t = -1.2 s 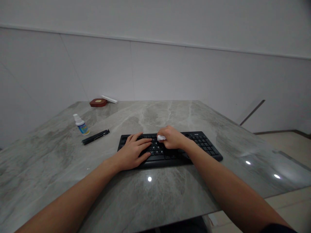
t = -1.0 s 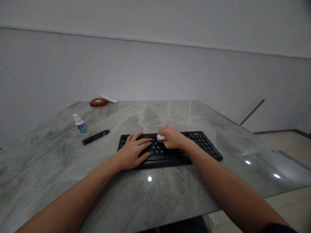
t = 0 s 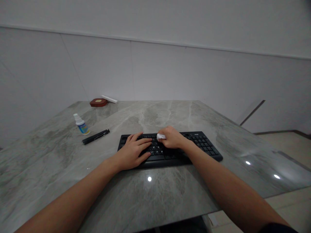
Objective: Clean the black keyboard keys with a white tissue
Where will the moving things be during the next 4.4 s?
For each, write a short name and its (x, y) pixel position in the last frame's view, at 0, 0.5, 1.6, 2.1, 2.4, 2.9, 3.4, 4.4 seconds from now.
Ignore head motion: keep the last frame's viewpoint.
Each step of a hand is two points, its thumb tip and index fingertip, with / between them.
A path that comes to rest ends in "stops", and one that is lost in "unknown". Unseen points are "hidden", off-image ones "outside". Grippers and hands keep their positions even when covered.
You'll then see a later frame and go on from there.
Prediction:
black keyboard: (169, 149) (169, 149) (167, 149) (161, 149) (157, 150) stops
crumpled white tissue: (161, 137) (158, 138) (189, 124) (187, 124) (175, 124) (155, 135) stops
left hand: (150, 154)/(154, 144) (150, 154)/(154, 144) (151, 172)/(158, 149) (149, 171)/(157, 149) (151, 159)/(153, 146) (149, 152)/(151, 146) stops
right hand: (160, 140)/(161, 142) (156, 142)/(157, 143) (188, 128)/(190, 127) (186, 130)/(187, 127) (174, 127)/(175, 126) (154, 138)/(153, 138) stops

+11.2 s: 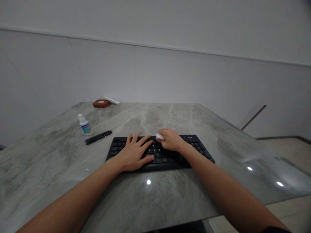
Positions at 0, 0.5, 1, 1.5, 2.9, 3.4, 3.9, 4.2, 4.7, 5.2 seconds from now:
left hand: (153, 158)/(155, 142) (153, 159)/(154, 141) (152, 155)/(146, 136) (150, 151)/(143, 136) (153, 160)/(157, 146) (152, 160)/(157, 146) unknown

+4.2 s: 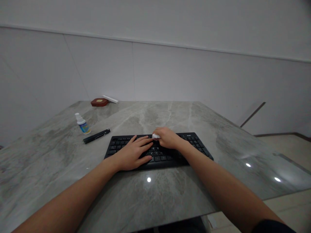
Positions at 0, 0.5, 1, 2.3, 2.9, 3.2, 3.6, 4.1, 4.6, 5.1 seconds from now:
crumpled white tissue: (155, 136) (159, 134) (159, 134) (162, 134) (160, 134) (162, 138) (159, 140) (161, 139) (156, 137) (154, 136)

